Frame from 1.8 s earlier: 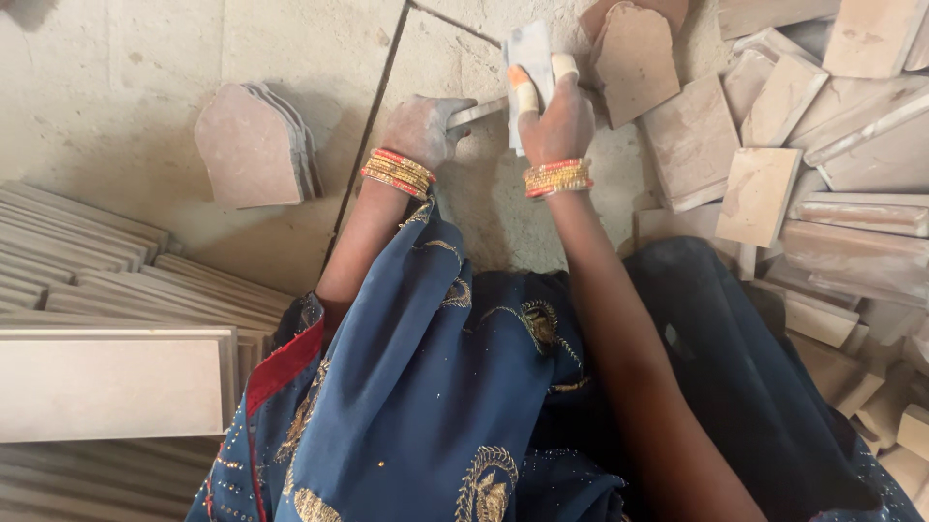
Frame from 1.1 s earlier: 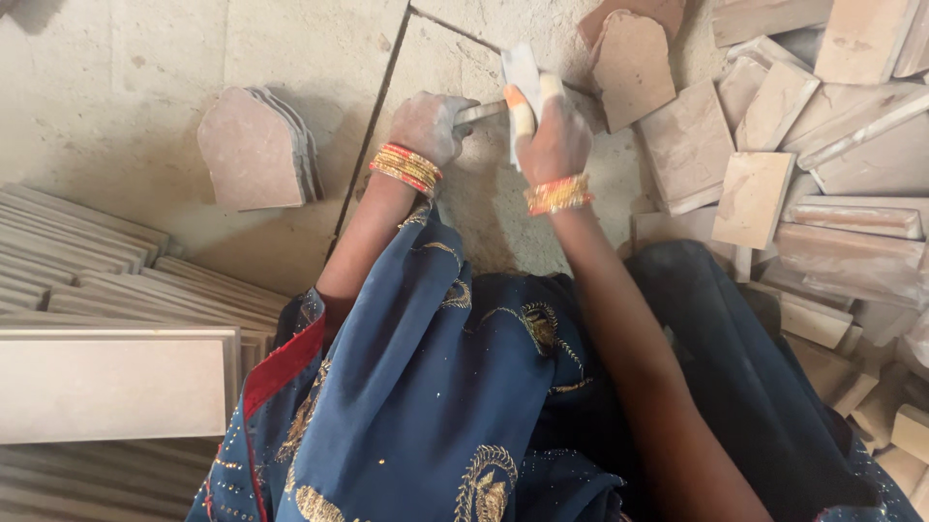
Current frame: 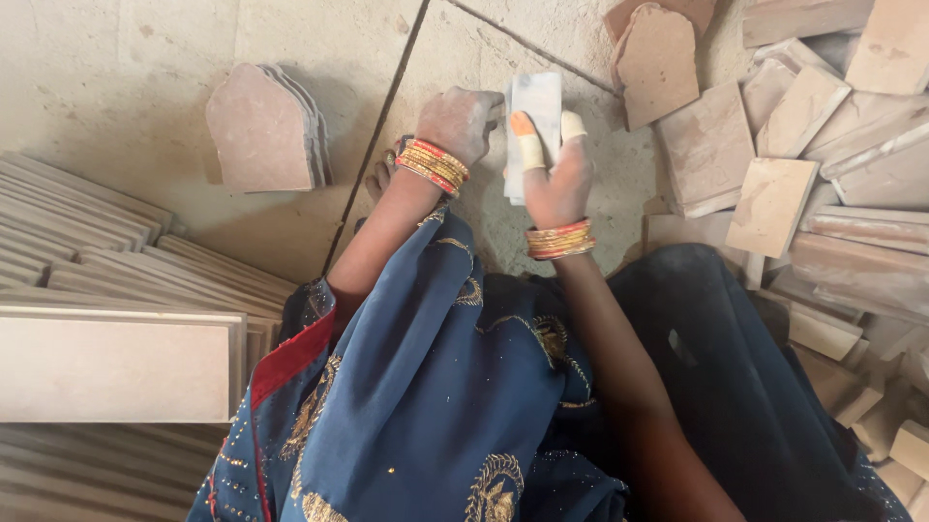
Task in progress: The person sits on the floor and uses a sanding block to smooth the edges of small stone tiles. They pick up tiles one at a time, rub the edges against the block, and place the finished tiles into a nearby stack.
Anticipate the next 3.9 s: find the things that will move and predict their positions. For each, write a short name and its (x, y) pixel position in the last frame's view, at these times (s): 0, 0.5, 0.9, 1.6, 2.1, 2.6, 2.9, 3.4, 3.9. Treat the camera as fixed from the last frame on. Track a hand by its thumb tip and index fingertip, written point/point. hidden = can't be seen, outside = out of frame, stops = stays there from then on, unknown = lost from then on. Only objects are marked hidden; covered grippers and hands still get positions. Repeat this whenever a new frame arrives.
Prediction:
grey-white sanding pad: (534, 119) (515, 115) (560, 121) (503, 96) (561, 115) (570, 122) (519, 140) (564, 77) (530, 72)
pale mauve arched tile: (499, 107) (484, 103) (474, 99) (478, 109) (472, 95) (434, 41) (489, 77) (507, 97) (497, 99)
left hand: (487, 122)/(498, 110) (482, 116)/(484, 112) (476, 122)/(460, 105) (481, 119)/(487, 103) (445, 62)/(461, 74) (432, 40)/(426, 22) (492, 82)/(490, 58) (494, 117)/(500, 88) (490, 113)/(495, 89)
right hand: (520, 125)/(536, 124) (508, 130)/(534, 121) (540, 123)/(556, 110) (506, 160)/(511, 132) (548, 136)/(571, 90) (562, 146)/(581, 103) (529, 132)/(527, 96) (553, 120)/(561, 93) (538, 130)/(530, 89)

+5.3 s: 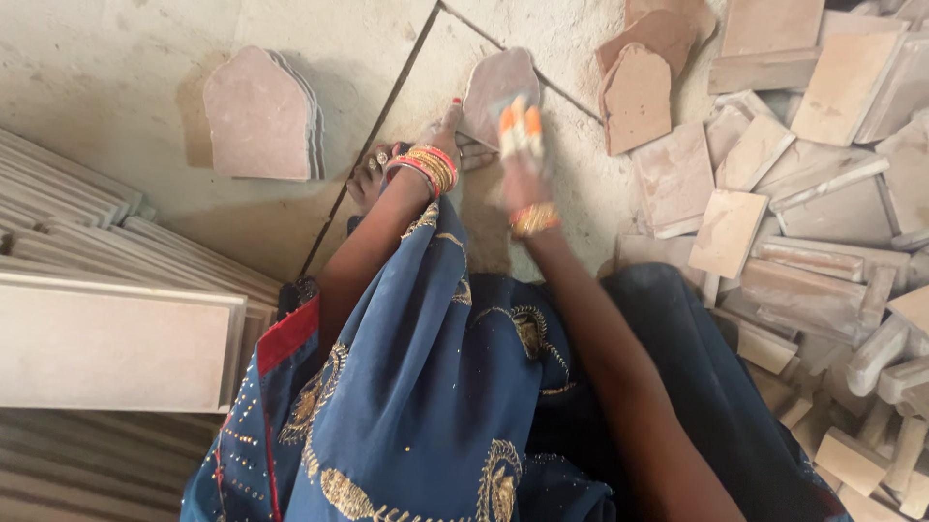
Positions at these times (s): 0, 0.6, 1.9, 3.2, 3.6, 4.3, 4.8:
grey-white sanding pad: (509, 115) (509, 70) (507, 146) (506, 71) (481, 130) (527, 66) (522, 161)
pale mauve arched tile: (499, 96) (490, 104) (509, 104) (493, 109) (510, 105) stops
left hand: (457, 95)/(468, 111) (453, 85)/(480, 103) (475, 96)/(476, 115) (459, 79)/(480, 111) (467, 80)/(471, 126) (479, 96)/(486, 113) (482, 97)/(480, 111)
right hand: (511, 166)/(508, 136) (507, 134)/(502, 115) (516, 190)/(511, 157) (510, 123)/(504, 104) (489, 175)/(479, 143) (531, 113)/(526, 99) (528, 207)/(524, 204)

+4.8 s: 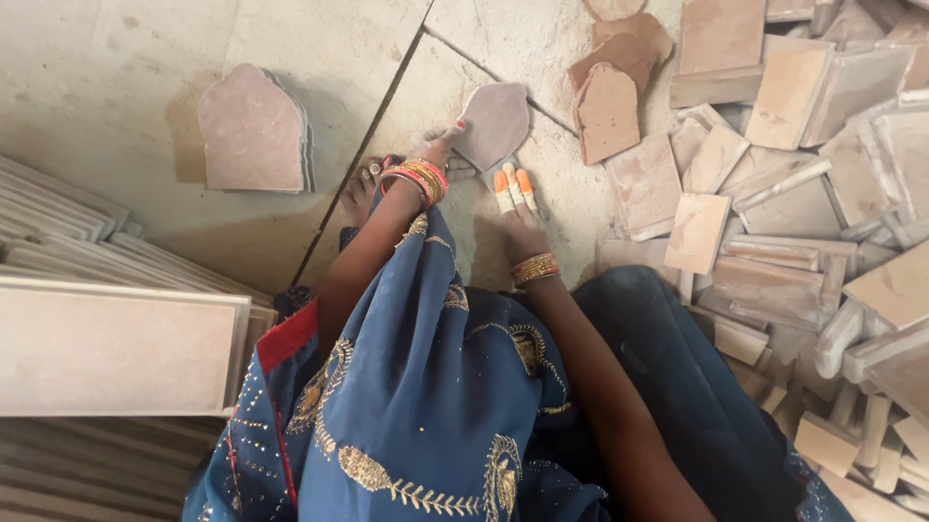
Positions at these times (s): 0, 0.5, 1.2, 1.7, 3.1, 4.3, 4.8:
grey-white sanding pad: (502, 174) (512, 145) (513, 151) (500, 76) (532, 124) (525, 130) (548, 175)
pale mauve arched tile: (492, 125) (488, 113) (488, 114) (486, 113) (240, 105) (249, 120) (249, 120)
left hand: (463, 114)/(460, 128) (460, 114)/(459, 128) (445, 101)/(468, 129) (471, 119)/(473, 132) (274, 104)/(144, 99) (325, 130)/(197, 47) (575, 129)/(534, 130)
right hand: (510, 217)/(506, 215) (509, 191)/(513, 167) (514, 201)/(513, 185) (509, 119)/(505, 110) (529, 167)/(529, 160) (519, 154)/(523, 150) (510, 165)/(512, 162)

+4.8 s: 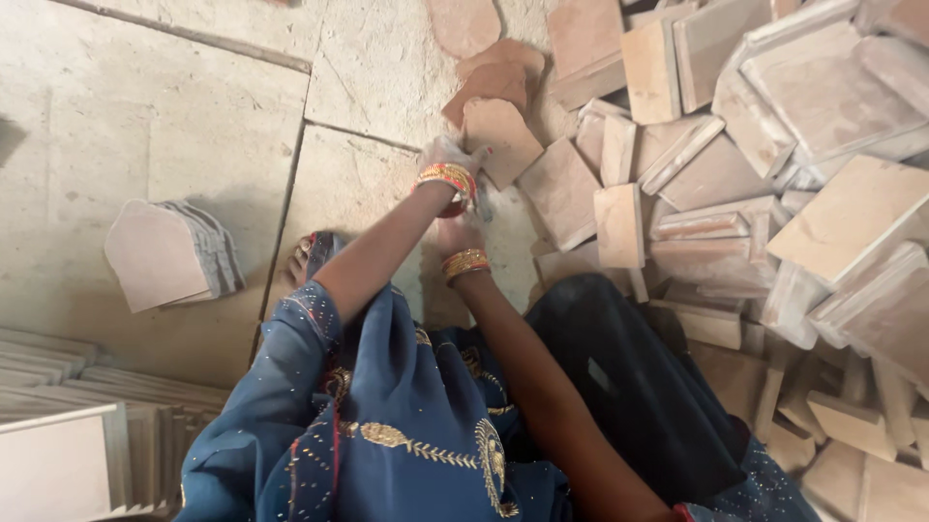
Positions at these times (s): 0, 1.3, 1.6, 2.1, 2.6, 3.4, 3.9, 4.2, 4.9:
grey-white sanding pad: (480, 207) (464, 161) (472, 154) (429, 214) (423, 231) (424, 170) (412, 181) (413, 185) (415, 219)
brown arched tile: (502, 139) (421, 177) (408, 189) (416, 202) (421, 203) (414, 207) (420, 194) (417, 181) (409, 196)
left hand: (490, 159)/(457, 170) (426, 184)/(406, 162) (383, 199)/(375, 185) (395, 242)/(390, 219) (404, 253)/(389, 207) (398, 245)/(389, 204) (391, 251)/(371, 218) (393, 243)/(380, 222) outside
right hand: (439, 210)/(443, 206) (465, 194)/(454, 157) (477, 191)/(483, 161) (438, 258)/(436, 247) (436, 262)/(427, 237) (436, 207)/(431, 179) (420, 233)/(414, 218) (419, 232)/(415, 217) (413, 239)/(408, 214)

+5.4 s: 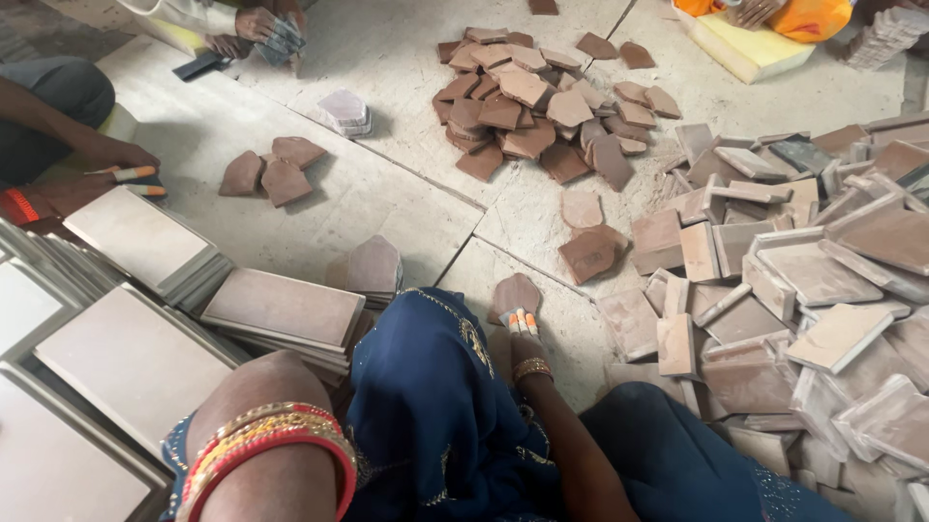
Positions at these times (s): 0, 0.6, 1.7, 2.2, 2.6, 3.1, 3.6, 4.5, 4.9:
grey-white sanding pad: (518, 318) (521, 319) (525, 316) (522, 307) (523, 308) (524, 300) (527, 303) (531, 293) (531, 295)
left hand: (449, 311)/(431, 304) (400, 312)/(380, 296) (416, 163)/(408, 150) (534, 260)/(531, 237) (560, 250)/(564, 241) (551, 245)/(552, 241) (497, 338)/(494, 332) (519, 323)/(506, 318) (523, 283)/(511, 292)
right hand: (514, 331)/(512, 308) (519, 333)/(513, 304) (523, 338)/(521, 318) (521, 317)/(518, 291) (523, 318)/(521, 293) (524, 317)/(523, 294) (529, 326)/(524, 300) (525, 319)/(527, 317) (537, 324)/(534, 308)

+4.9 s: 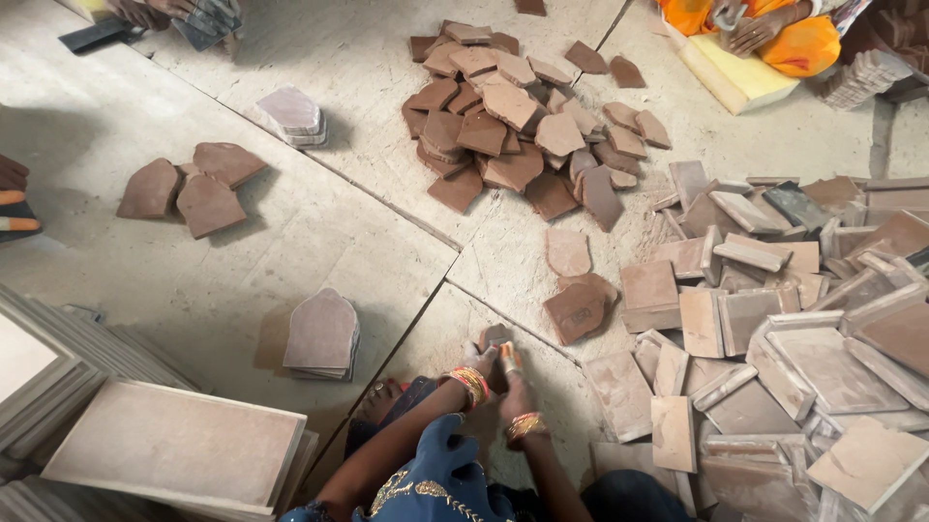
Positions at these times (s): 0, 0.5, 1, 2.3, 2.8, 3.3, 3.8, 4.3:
grey-white sanding pad: (505, 349) (489, 335) (484, 360) (607, 271) (567, 316) (578, 288) (534, 333) (522, 348)
brown arched tile: (495, 347) (481, 342) (482, 349) (626, 247) (569, 316) (543, 332) (547, 326) (553, 324)
left hand: (499, 339)/(483, 343) (484, 316)/(495, 334) (485, 323)/(500, 342) (603, 208)/(637, 193) (517, 299)/(562, 288) (519, 304)/(556, 295) (504, 306)/(536, 271) (498, 299)/(534, 268)
right hand: (512, 384)/(508, 363) (498, 373)/(495, 330) (485, 406)/(486, 380) (607, 351)/(608, 311) (574, 380)/(561, 333) (569, 356)/(566, 302) (524, 409)/(527, 370) (522, 429)/(536, 369)

